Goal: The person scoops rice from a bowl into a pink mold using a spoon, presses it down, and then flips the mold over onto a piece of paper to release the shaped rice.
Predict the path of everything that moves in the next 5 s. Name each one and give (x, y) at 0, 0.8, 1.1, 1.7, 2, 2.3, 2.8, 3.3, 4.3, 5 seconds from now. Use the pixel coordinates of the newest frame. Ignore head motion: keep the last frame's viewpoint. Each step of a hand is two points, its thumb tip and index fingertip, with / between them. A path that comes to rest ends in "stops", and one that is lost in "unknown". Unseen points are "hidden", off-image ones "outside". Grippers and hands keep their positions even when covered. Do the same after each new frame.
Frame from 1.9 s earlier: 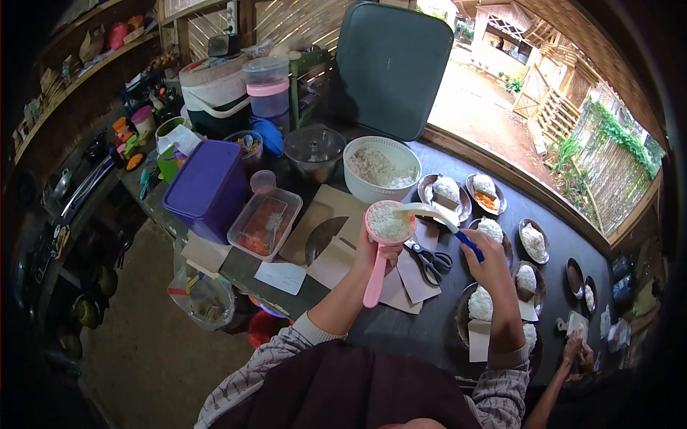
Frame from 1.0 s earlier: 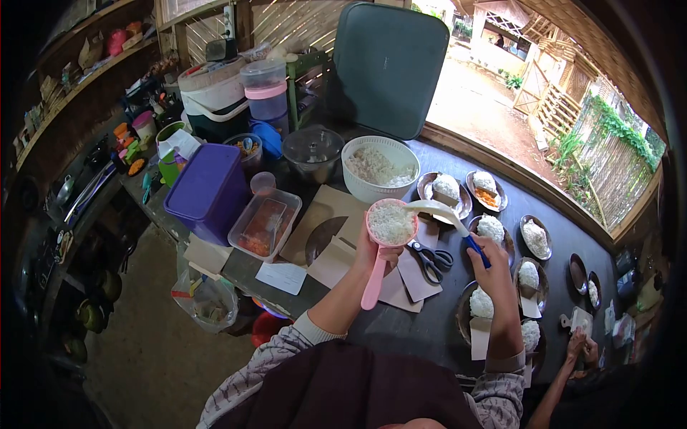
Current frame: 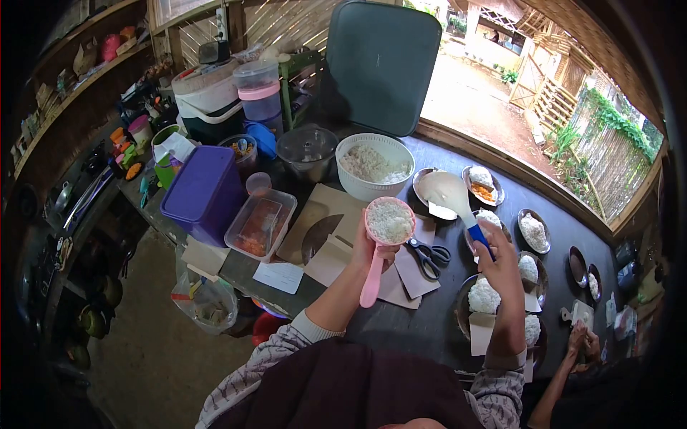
white rice spoon with blue handle: (462, 208) (429, 247) (425, 243) (438, 225) (423, 231) (419, 216) (406, 223) (413, 243) (407, 253) (435, 259)
left hand: (363, 206)/(397, 207) (376, 207)/(405, 214) (372, 206)/(402, 213) (366, 204)/(395, 206) (367, 204)/(398, 204) (366, 204)/(396, 203) (359, 202)/(388, 201) (360, 203)/(390, 205) (350, 198)/(382, 193) (374, 210)/(409, 214)
right hand: (477, 244)/(478, 225) (453, 264)/(450, 254) (450, 259)/(445, 250) (466, 237)/(458, 231) (446, 243)/(442, 235) (451, 231)/(441, 231) (428, 240)/(425, 232) (443, 255)/(437, 246) (447, 264)/(436, 255) (466, 266)/(457, 259)

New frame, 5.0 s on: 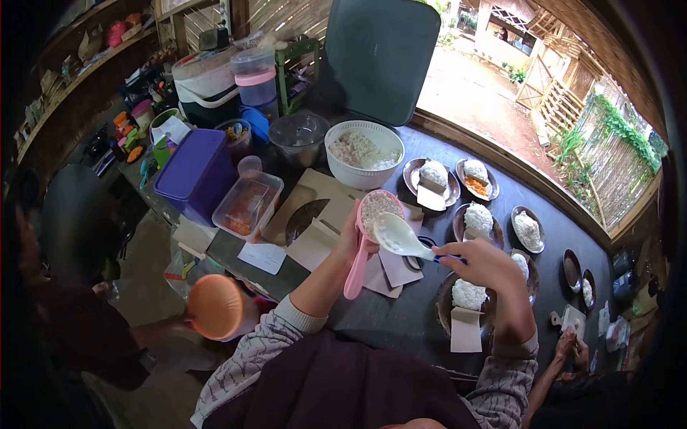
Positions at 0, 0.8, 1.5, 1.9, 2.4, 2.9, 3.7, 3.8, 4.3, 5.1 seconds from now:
pink rice mold with handle: (376, 225) (375, 225) (355, 243) (318, 255) (303, 259) (326, 259) (348, 251) (347, 251) (349, 266) (346, 256)
white rice spoon with blue handle: (412, 247) (410, 243) (394, 243) (358, 247) (336, 258) (355, 268) (409, 273) (397, 282) (380, 276) (398, 265)
left hand: (355, 195)/(391, 200) (354, 195)/(389, 200) (330, 210)/(366, 212) (287, 227)/(324, 222) (270, 228)/(308, 225) (296, 226)/(336, 229) (331, 227)/(369, 234) (328, 228)/(367, 233) (325, 233)/(362, 235) (324, 222)/(362, 227)
right hand: (445, 257)/(437, 249) (442, 254)/(436, 247) (422, 260)/(417, 250) (399, 260)/(390, 252) (372, 271)/(362, 259) (391, 286)/(383, 273) (428, 305)/(425, 286) (413, 312)/(412, 292) (402, 304)/(401, 283) (414, 297)/(418, 282)

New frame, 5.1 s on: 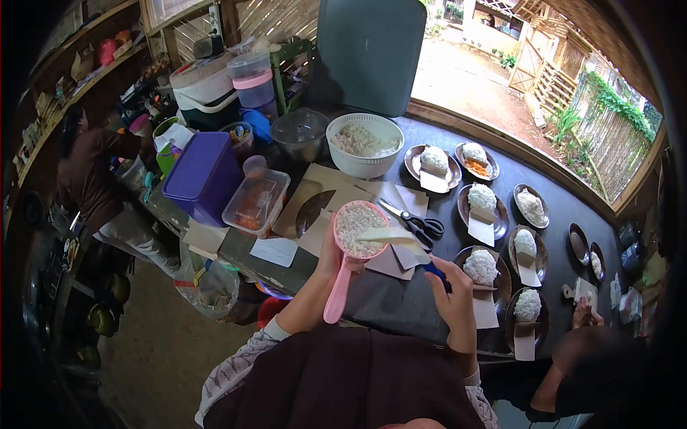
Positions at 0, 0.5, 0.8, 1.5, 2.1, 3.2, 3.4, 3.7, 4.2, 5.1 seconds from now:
pink rice mold with handle: (357, 239) (361, 237) (359, 238) (357, 239) (349, 233) (307, 229) (324, 202) (341, 171) (345, 181) (345, 180)
white rice spoon with blue handle: (409, 242) (398, 249) (398, 253) (390, 265) (401, 274) (447, 198) (423, 182) (402, 142) (368, 149) (363, 125)
left hand: (334, 208)/(370, 210) (342, 211)/(379, 219) (336, 211)/(373, 217) (330, 212)/(366, 215) (314, 209)/(351, 205) (276, 211)/(311, 203) (295, 184)/(331, 181) (315, 157)/(347, 154) (319, 162)/(350, 164) (319, 162)/(349, 164)
right hand: (427, 272)/(430, 257) (421, 279)/(424, 261) (417, 278)/(420, 261) (416, 286)/(403, 277) (430, 298)/(424, 283) (465, 236)/(468, 213) (455, 215)/(456, 191) (435, 170)/(430, 148) (381, 145)/(380, 150) (370, 111)/(373, 114)

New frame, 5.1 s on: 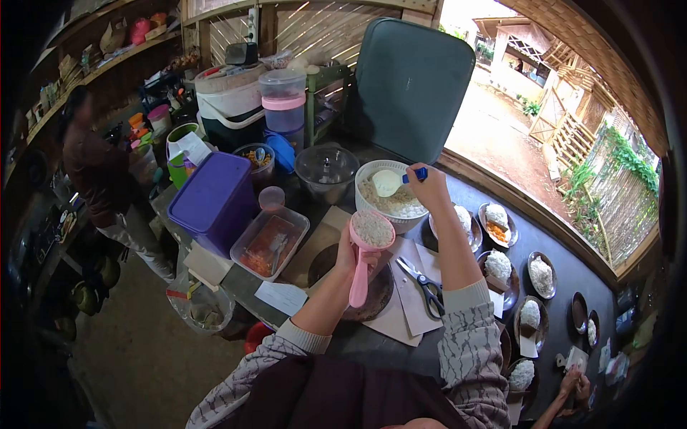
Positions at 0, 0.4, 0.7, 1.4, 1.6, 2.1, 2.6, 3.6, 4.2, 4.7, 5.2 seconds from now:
white rice spoon with blue handle: (398, 180) (397, 178) (394, 188) (390, 186) (388, 199) (391, 204) (401, 200) (405, 187) (396, 207) (400, 205) (406, 197)
left hand: (346, 214)/(377, 221) (345, 215)/(375, 220) (350, 215)/(378, 221) (350, 215)/(379, 221) (351, 216)/(379, 222) (356, 217)/(383, 223) stops
right hand: (409, 167)/(410, 170) (401, 187)/(401, 182) (400, 201)/(398, 197) (396, 198)/(392, 190) (399, 205)/(392, 198) (396, 206)/(392, 199) (407, 194)/(405, 189) (409, 180)/(408, 176) (399, 210)/(396, 205) (400, 199)/(401, 194) (432, 175)/(430, 180)

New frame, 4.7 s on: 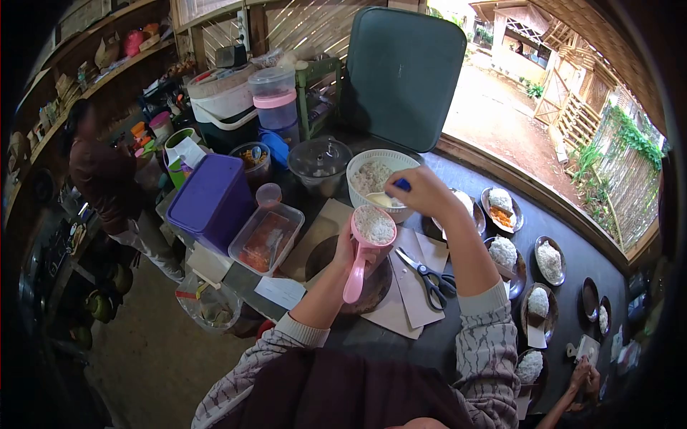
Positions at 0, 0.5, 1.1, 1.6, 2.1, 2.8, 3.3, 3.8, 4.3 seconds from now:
pink rice mold with handle: (371, 233) (370, 231) (371, 235) (375, 239) (377, 241) (379, 243) stops
white rice spoon with blue handle: (390, 194) (399, 186) (415, 223) (408, 253) (410, 255) (421, 254) stops
left hand: (352, 209)/(378, 215) (350, 208)/(378, 215) (352, 209)/(384, 216) (359, 214)/(392, 219) (361, 217)/(393, 219) (363, 217)/(395, 221) (367, 218)/(401, 224) stops
right hand: (389, 187)/(391, 183) (424, 161)/(424, 167) (457, 236)/(457, 225) (431, 322)/(431, 312) (434, 326)/(433, 315) (437, 329)/(440, 319) (439, 327)/(442, 317) (439, 323)/(443, 314) (445, 319)/(447, 312)

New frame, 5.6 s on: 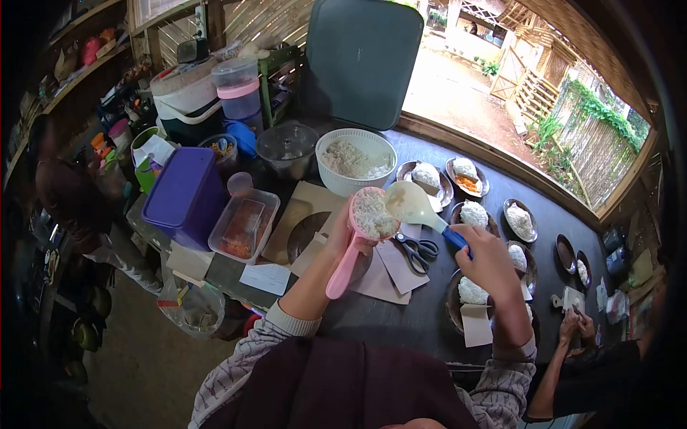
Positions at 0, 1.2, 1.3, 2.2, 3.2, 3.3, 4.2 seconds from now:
white rice spoon with blue handle: (429, 217) (412, 233) (413, 231) (400, 223) (414, 220) (418, 217) (402, 227)
right hand: (465, 245)/(457, 229) (445, 241)/(433, 231) (448, 238)/(437, 231) (428, 250)/(422, 231) (445, 243)/(432, 225) (450, 240)/(438, 224) (422, 252)/(418, 235)

